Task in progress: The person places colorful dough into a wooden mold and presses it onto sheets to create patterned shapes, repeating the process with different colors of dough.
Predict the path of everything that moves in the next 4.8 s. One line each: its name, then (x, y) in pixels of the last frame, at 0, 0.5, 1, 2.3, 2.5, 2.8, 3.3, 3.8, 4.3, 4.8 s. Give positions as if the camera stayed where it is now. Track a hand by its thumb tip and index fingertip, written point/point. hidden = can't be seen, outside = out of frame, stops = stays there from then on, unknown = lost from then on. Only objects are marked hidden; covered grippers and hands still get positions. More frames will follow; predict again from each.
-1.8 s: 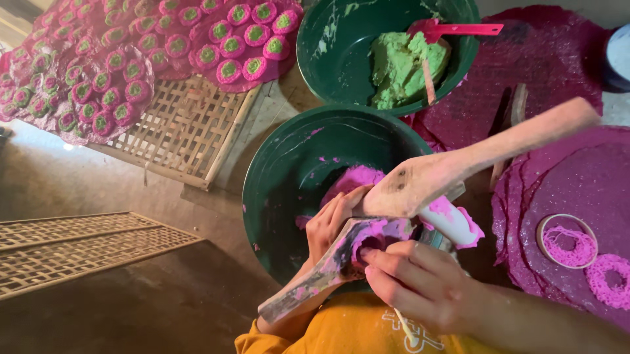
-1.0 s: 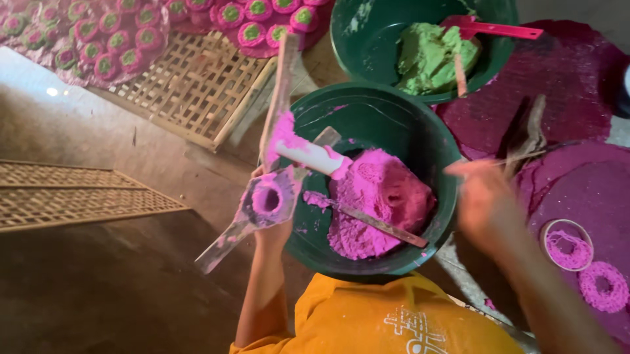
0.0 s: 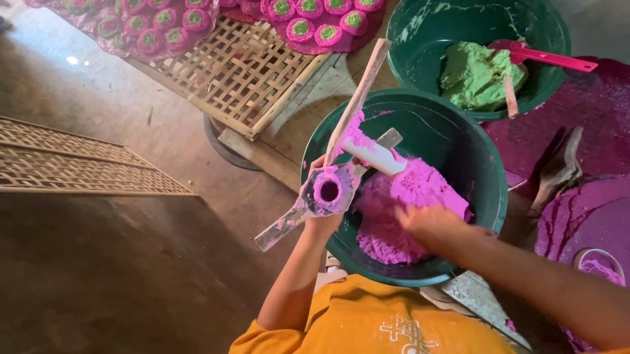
wooden press mold with brass barrel: (329, 191) (340, 182) (390, 203) (367, 161) (361, 178) (362, 178) (358, 191) (357, 197) (327, 176) (338, 159)
wooden press handle with white plunger: (349, 130) (364, 123) (435, 157) (399, 103) (417, 120) (407, 123) (411, 145) (405, 151) (358, 120) (353, 87)
flat wooden dough spatula: (448, 224) (460, 272) (515, 211) (474, 213) (506, 178) (495, 170) (520, 210) (536, 233) (504, 224) (428, 208)
left hand: (356, 179)/(348, 165) (365, 174)/(349, 154) (405, 213)/(401, 167) (377, 157)/(362, 117) (390, 168)/(385, 146) (381, 182)/(374, 144) (376, 197)/(377, 168) (371, 200)/(376, 162) (361, 175)/(351, 141) (355, 160)/(348, 133)
right hand: (415, 226)/(402, 209) (479, 282)/(453, 259) (449, 217)/(429, 201) (464, 217)/(454, 196) (463, 180)/(450, 172) (423, 183)/(435, 184) (456, 225)/(445, 215) (464, 230)/(459, 218) (468, 228)/(443, 197) (415, 216)/(408, 190)

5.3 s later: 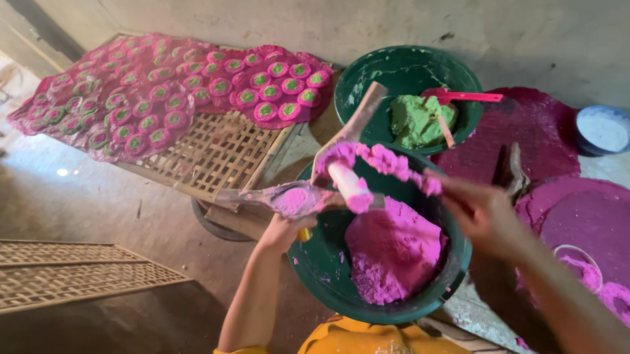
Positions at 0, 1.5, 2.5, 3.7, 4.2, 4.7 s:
wooden press mold with brass barrel: (295, 201) (486, 268) (386, 235) (517, 278) (599, 312) outside
wooden press handle with white plunger: (340, 157) (516, 210) (399, 180) outside outside outside
flat wooden dough spatula: (433, 184) (390, 262) stops
thin pale shaping ring: (576, 269) (576, 269) (565, 258) hidden (551, 255) (551, 255)
left hand: (314, 221)/(314, 196) (509, 296)/(507, 265) (412, 256)/(408, 233) (537, 304)/(539, 281) (628, 334)/(624, 313) (603, 200)/outside
right hand: (442, 200)/(429, 172) (582, 273)/(584, 263) (556, 258)/(550, 250) outside outside outside

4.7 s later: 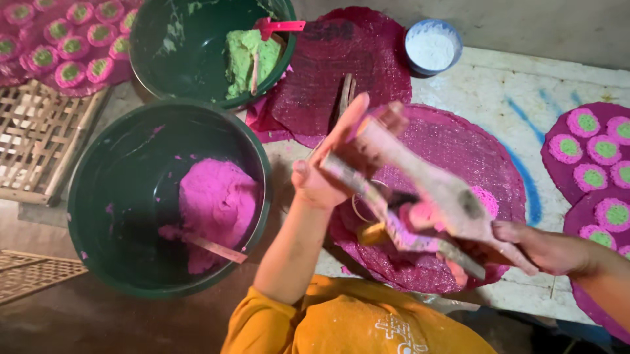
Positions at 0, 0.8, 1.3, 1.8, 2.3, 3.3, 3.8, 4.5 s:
wooden press mold with brass barrel: (404, 224) (377, 203) (371, 185) (421, 191) (496, 184) (377, 150) (389, 146) (419, 154)
wooden press handle with white plunger: (453, 200) (400, 183) (398, 174) (460, 186) (560, 189) (398, 132) (411, 132) (445, 142)
thin pale shaping ring: (372, 202) (372, 202) (372, 202) (372, 202) (382, 181) (378, 160) stops
left hand: (303, 176)/(365, 104) (310, 135)/(322, 136) (313, 111)/(328, 118) (366, 145)/(379, 133) (382, 207)/(379, 151) (305, 74)/(328, 91) (329, 75)/(343, 93) (363, 99)/(384, 104)
right hand: (494, 222)/(451, 239) (432, 196)/(436, 241) (428, 191)/(429, 223) (495, 201)/(484, 231) (593, 238)/(503, 229) (421, 143)/(425, 182) (429, 144)/(447, 169) (474, 155)/(476, 181)

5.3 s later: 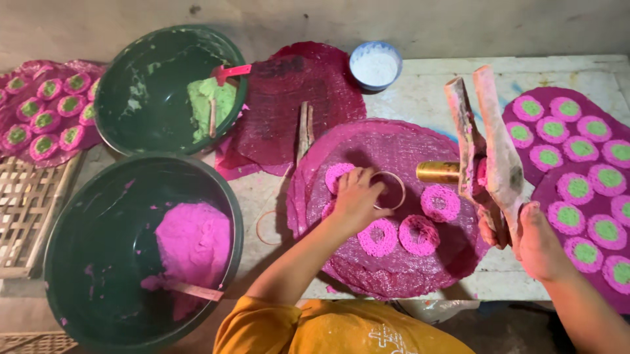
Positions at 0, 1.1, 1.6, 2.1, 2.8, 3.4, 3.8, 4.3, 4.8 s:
wooden press mold with brass barrel: (468, 172) (394, 191) (385, 188) (441, 163) (537, 217) (408, 346) (275, 349) (91, 352) (28, 329)
wooden press handle with white plunger: (505, 172) (402, 171) (392, 169) (462, 153) (569, 211) outside (320, 316) (132, 274) outside
thin pale shaping ring: (385, 191) (385, 194) (385, 194) (385, 194) (404, 161) (410, 154) stops
left hand: (391, 215)/(382, 189) (341, 133)/(347, 147) (332, 126)/(337, 141) (393, 174)/(374, 153) (421, 186)/(404, 136) (432, 351)/(449, 326) (334, 329)/(333, 323) outside/(133, 333) (39, 305)/(36, 310)
right hand: (539, 205)/(484, 213) (427, 177)/(445, 204) (416, 180)/(424, 196) (496, 173)/(486, 192) (585, 267)/(524, 259) (508, 352)/(493, 306) outside/(374, 321) (126, 236)/(63, 245) (147, 270)/(148, 233)

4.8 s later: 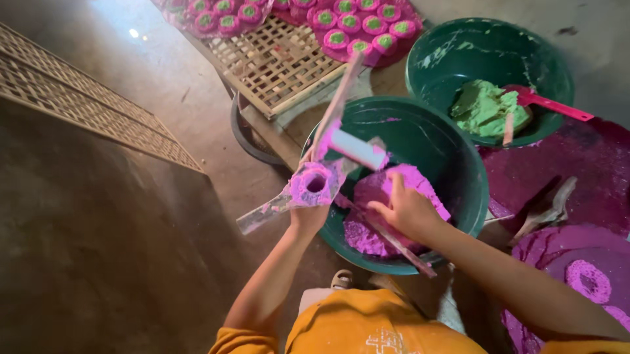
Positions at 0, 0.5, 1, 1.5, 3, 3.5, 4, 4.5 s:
wooden press mold with brass barrel: (314, 184) (303, 183) (303, 179) (316, 169) (396, 176) (389, 188) (378, 213) (382, 207)
wooden press handle with white plunger: (331, 133) (310, 128) (311, 123) (329, 120) (427, 125) (442, 153) (439, 193) (441, 173)
flat wooden dough spatula: (389, 237) (418, 169) (427, 208) (437, 243) (450, 231) (542, 203) (488, 242) (556, 220)
left hand: (334, 175)/(329, 176) (324, 172)/(313, 157) (324, 168)/(318, 166) (332, 167)/(327, 162) (408, 177)/(412, 152) (419, 193)/(418, 171) (396, 233)/(401, 203) (410, 216)/(417, 188)
right hand: (375, 207)/(393, 179) (398, 172)/(401, 171) (392, 212)/(394, 209) (446, 258)/(427, 238) (444, 243)/(448, 210) (484, 208)/(476, 199) (432, 248)/(429, 235) (477, 225)/(478, 214)

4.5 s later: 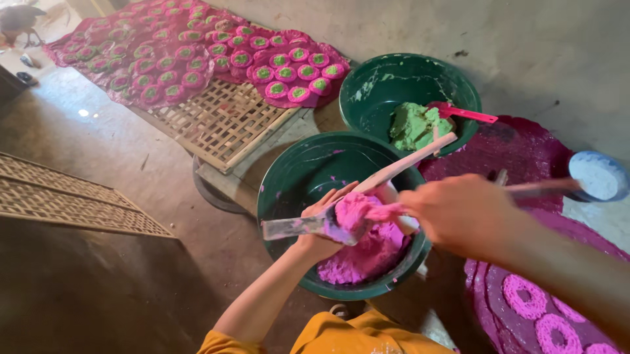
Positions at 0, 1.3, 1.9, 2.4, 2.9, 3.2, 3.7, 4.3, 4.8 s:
wooden press mold with brass barrel: (337, 222) (338, 218) (332, 215) (322, 211) (298, 196) (313, 199) (319, 194) (291, 180) (526, 329)
wooden press handle with white plunger: (380, 180) (384, 180) (369, 173) (354, 162) (317, 152) (334, 145) (330, 142) (303, 115) outside
flat wooden dough spatula: (472, 199) (423, 232) (444, 217) (476, 206) (467, 217) (370, 223) (369, 226) (373, 240) (379, 245)
left hand: (364, 225)/(363, 198) (360, 225)/(363, 192) (353, 220)/(349, 192) (339, 208)/(334, 183) (321, 190)/(313, 171) (334, 189)/(327, 175) (339, 188)/(320, 162) (318, 187)/(311, 177) outside/(557, 329)
right hand: (414, 219)/(414, 209) (374, 230)/(376, 224) (382, 222)/(391, 220) (429, 211)/(423, 203) (440, 225)/(422, 209) (369, 235)/(355, 201) (371, 235)/(366, 216) (393, 265)/(383, 225) outside

